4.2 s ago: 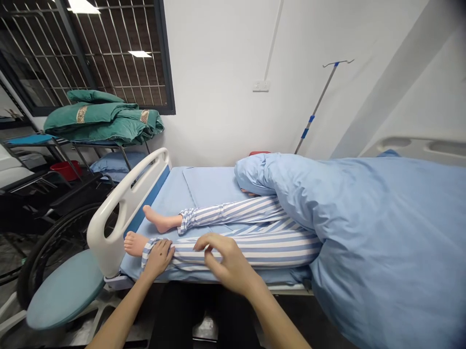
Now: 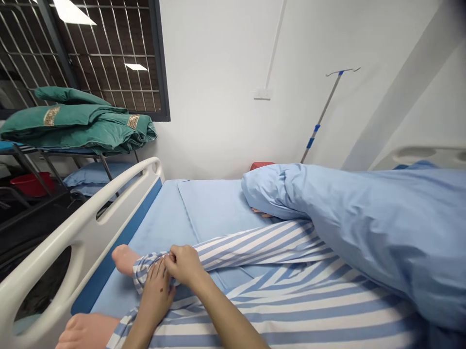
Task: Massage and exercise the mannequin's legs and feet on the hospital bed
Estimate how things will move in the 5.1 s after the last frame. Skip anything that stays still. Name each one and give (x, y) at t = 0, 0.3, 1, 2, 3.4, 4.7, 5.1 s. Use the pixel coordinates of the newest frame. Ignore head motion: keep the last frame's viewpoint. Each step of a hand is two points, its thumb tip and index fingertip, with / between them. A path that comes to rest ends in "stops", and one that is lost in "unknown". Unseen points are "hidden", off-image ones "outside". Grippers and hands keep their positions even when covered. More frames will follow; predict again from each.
left hand: (168, 285)/(173, 263) (169, 285)/(173, 262) (178, 234)/(181, 243) (187, 237)/(189, 247) (203, 230)/(206, 238) (217, 226)/(218, 234) (219, 227)/(221, 235)
right hand: (171, 257)/(173, 262) (172, 248)/(172, 255) (184, 232)/(183, 245) (192, 235)/(198, 245) (205, 227)/(208, 237) (221, 222)/(222, 231) (222, 222)/(227, 232)

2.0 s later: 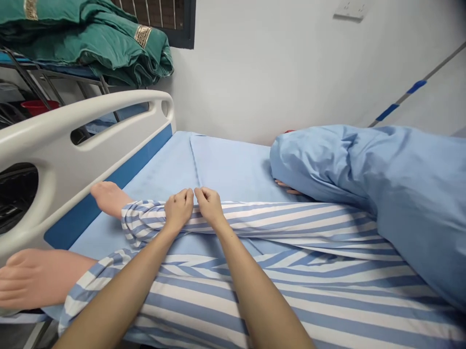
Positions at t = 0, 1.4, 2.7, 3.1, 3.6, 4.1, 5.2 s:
left hand: (191, 190)/(191, 201) (213, 186)/(214, 197) (232, 185)/(232, 195) (235, 187)/(236, 197) (240, 189)/(238, 200) (254, 182)/(254, 192) (257, 191)/(254, 200)
right hand: (197, 189)/(203, 202) (216, 183)/(218, 195) (239, 181)/(238, 192) (241, 181)/(245, 195) (248, 184)/(248, 198) (262, 181)/(263, 193) (278, 185)/(279, 200)

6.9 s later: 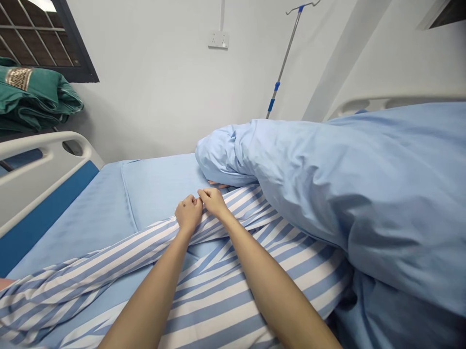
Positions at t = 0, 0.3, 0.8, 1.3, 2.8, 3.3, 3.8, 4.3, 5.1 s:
left hand: (196, 200)/(197, 207) (200, 199)/(199, 207) (210, 186)/(213, 194) (213, 187)/(217, 194) (228, 184)/(230, 190) (136, 209)/(134, 219) (105, 235)/(101, 247) (106, 238)/(109, 245) (86, 237)/(90, 246)
right hand: (200, 192)/(206, 203) (204, 186)/(210, 198) (217, 179)/(219, 189) (217, 182)/(220, 192) (243, 174)/(242, 185) (241, 174)/(239, 185) (233, 180)/(234, 189) (156, 206)/(158, 218) (85, 229)/(90, 242)

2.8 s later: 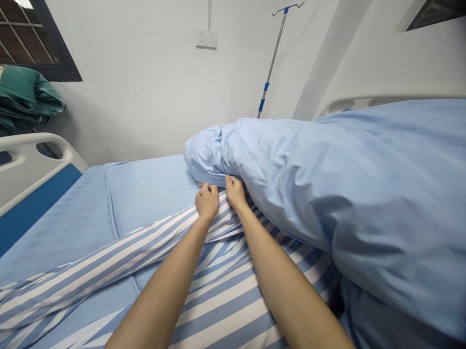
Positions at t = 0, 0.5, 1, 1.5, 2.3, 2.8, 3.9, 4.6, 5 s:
left hand: (212, 186)/(215, 192) (109, 216)/(108, 227) (75, 246)/(69, 260) (76, 249)/(80, 256) (51, 250)/(56, 259) (64, 238)/(66, 250) (80, 239)/(75, 253) (84, 217)/(80, 230) (102, 223)/(103, 235)
right hand: (228, 175)/(227, 186) (225, 175)/(224, 186) (219, 182)/(220, 190) (135, 212)/(138, 225) (49, 241)/(54, 256) (72, 228)/(74, 242) (81, 235)/(89, 249) (97, 217)/(98, 233) (106, 215)/(109, 227)

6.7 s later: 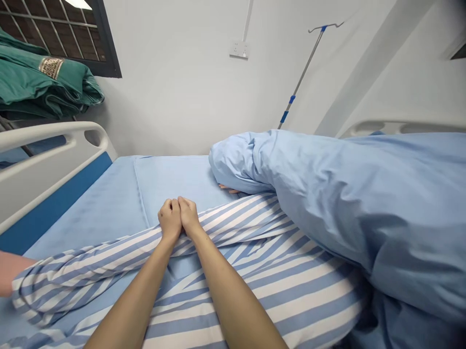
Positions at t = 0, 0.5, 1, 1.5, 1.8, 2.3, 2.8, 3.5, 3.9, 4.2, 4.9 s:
left hand: (175, 201)/(176, 211) (178, 202)/(179, 213) (188, 206)/(185, 217) (199, 198)/(205, 210) (199, 199)/(203, 211) (203, 200)/(203, 215) (209, 192)/(208, 203) (215, 198)/(217, 209) (219, 199)/(218, 211) (227, 186)/(228, 197) (230, 193)/(232, 200)
right hand: (180, 197)/(180, 208) (179, 192)/(184, 204) (197, 194)/(199, 207) (204, 189)/(206, 201) (204, 191)/(206, 203) (213, 193)/(218, 205) (218, 189)/(219, 202) (217, 189)/(223, 199) (229, 186)/(231, 199) (232, 184)/(232, 197) (234, 184)/(238, 195)

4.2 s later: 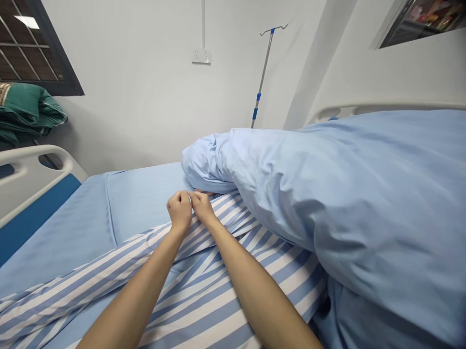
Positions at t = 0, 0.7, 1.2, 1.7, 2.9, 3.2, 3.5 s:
left hand: (185, 194)/(186, 206) (193, 200)/(197, 206) (199, 197)/(203, 205) (205, 192)/(210, 200) (216, 191)/(218, 196) (217, 194)/(218, 195) (209, 198)/(212, 204)
right hand: (191, 192)/(193, 204) (193, 191)/(199, 202) (202, 189)/(203, 199) (209, 184)/(211, 195) (220, 179)/(219, 188) (219, 178)/(217, 185) (221, 183)/(221, 193)

